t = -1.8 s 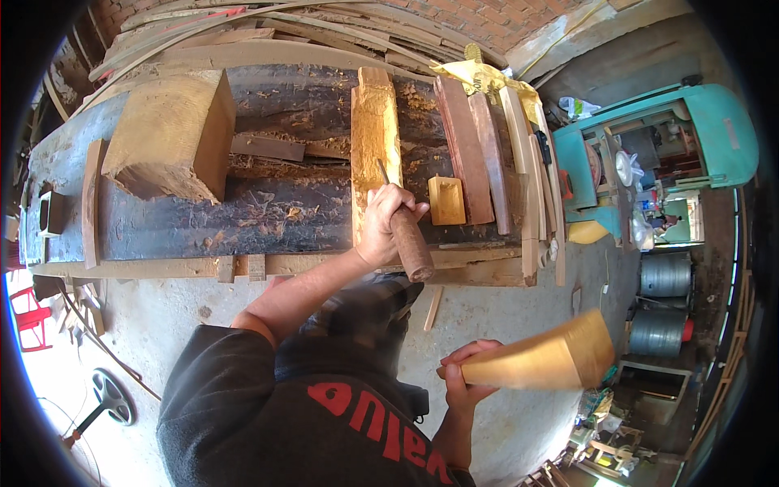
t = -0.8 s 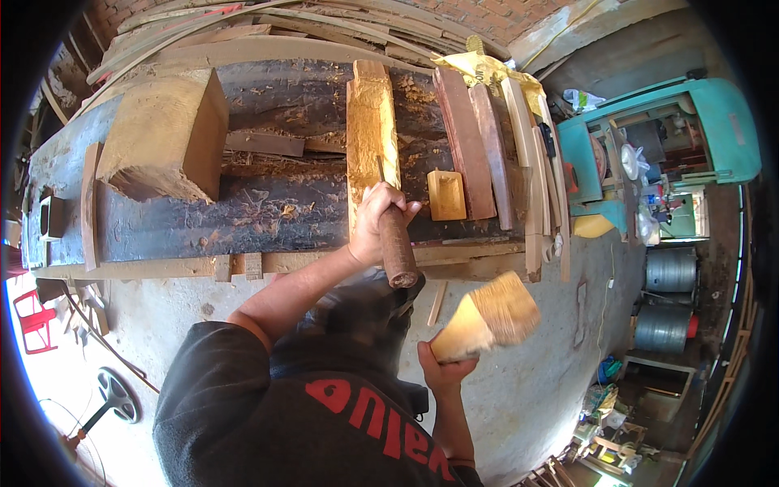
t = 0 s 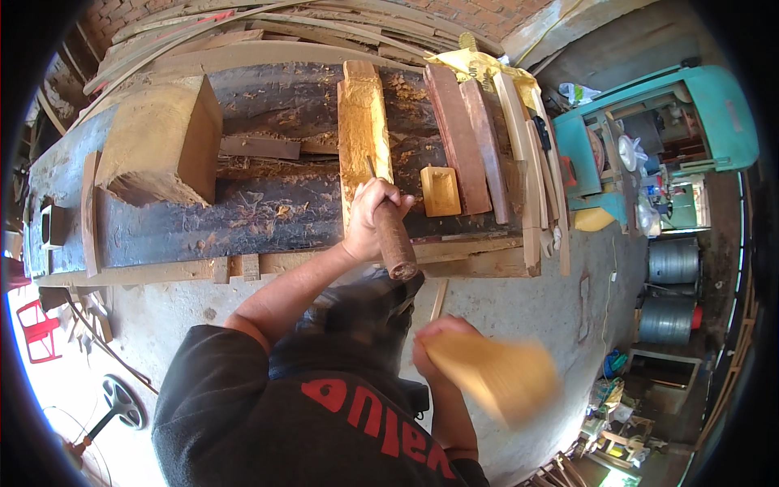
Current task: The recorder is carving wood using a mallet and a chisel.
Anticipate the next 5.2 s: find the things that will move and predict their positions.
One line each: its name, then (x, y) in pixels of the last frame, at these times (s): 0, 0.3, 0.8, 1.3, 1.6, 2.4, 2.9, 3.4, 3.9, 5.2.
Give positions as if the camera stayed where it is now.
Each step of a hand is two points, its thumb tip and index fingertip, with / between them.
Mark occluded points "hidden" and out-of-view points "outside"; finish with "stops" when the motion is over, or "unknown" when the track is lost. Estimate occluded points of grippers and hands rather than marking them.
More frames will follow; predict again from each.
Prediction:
wooden club mallet: (491, 371) (495, 374) (458, 281) (424, 280) (493, 299) (449, 273) (487, 314) (443, 265) (453, 287) (463, 289)
right hand: (405, 332)/(431, 320) (401, 355)/(435, 324) (401, 322)/(426, 311) (397, 312)/(425, 300) (425, 324)/(455, 316) (410, 327)/(435, 311) (421, 362)/(449, 344) (416, 326)/(438, 315) (411, 337)/(433, 317) (416, 333)/(449, 315)

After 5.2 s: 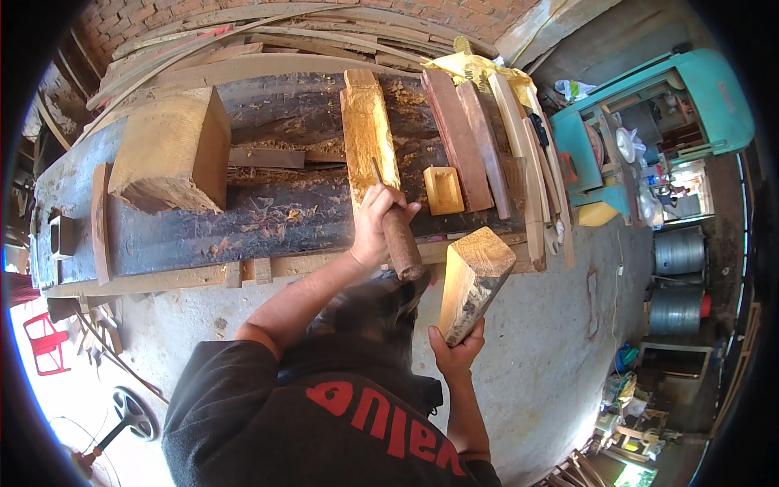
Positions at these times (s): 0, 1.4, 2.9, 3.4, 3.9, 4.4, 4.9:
wooden club mallet: (472, 284) (536, 353) (519, 312) (438, 258) (485, 334) (467, 280) (476, 276)
left hand: (409, 206)/(401, 204) (414, 194)/(400, 196) (411, 192)/(399, 194) (411, 194)/(395, 195) (403, 193)/(393, 190) (415, 194)/(402, 196) (419, 198)/(408, 197)
right hand: (428, 329)/(460, 310) (435, 347)/(453, 333) (443, 324)/(450, 312) (424, 308)/(443, 288) (419, 325)/(433, 305) (434, 324)/(461, 304) (441, 327)/(464, 310)

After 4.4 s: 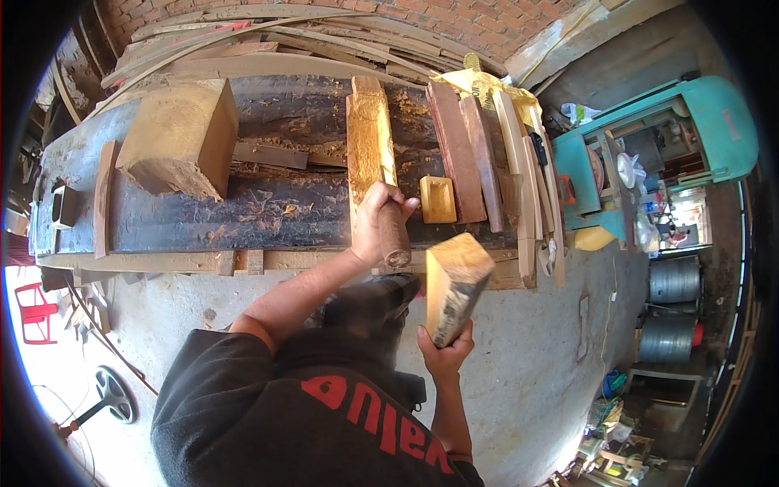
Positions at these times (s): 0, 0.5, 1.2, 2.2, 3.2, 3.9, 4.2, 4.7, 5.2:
wooden-handled chisel: (391, 225) (398, 227) (422, 210) (411, 220) (409, 222) (379, 104) (401, 243) (397, 233) (387, 233)
wooden club mallet: (454, 289) (463, 285) (473, 271) (490, 282) (502, 307) (486, 268) (472, 284) (494, 300) (483, 372)
left hand: (410, 200)/(396, 201) (414, 205)/(403, 203) (435, 194)/(421, 193) (425, 200)/(413, 199) (424, 197)/(410, 194) (404, 120)/(389, 109) (404, 238)/(409, 224) (414, 229)/(407, 215) (407, 219)/(397, 209)
right hand: (417, 329)/(446, 312) (424, 332)/(449, 318) (433, 320)/(451, 311) (438, 326)/(461, 312) (432, 328)/(459, 317) (439, 312)/(460, 305) (432, 330)/(450, 323) (433, 346)/(470, 322) (411, 351)/(434, 336)

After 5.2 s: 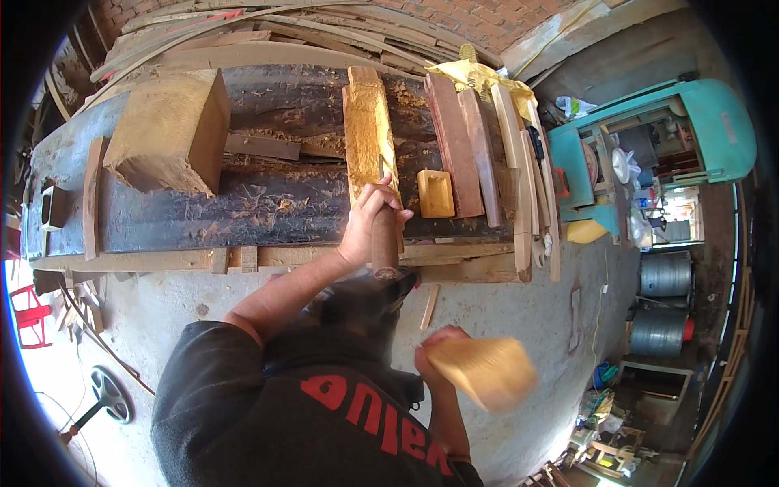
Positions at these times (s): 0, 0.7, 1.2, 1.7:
wooden-handled chisel: (385, 229) (391, 227) (365, 140) (400, 220)
wooden club mallet: (481, 368) (447, 306) (478, 299) (479, 301)
left hand: (405, 214)/(395, 205) (407, 214)/(401, 204) (403, 140)/(390, 138) (413, 214)/(406, 202)
right hand: (409, 347)/(432, 332) (410, 327)/(430, 318) (426, 346)/(449, 328) (427, 347)/(454, 328)

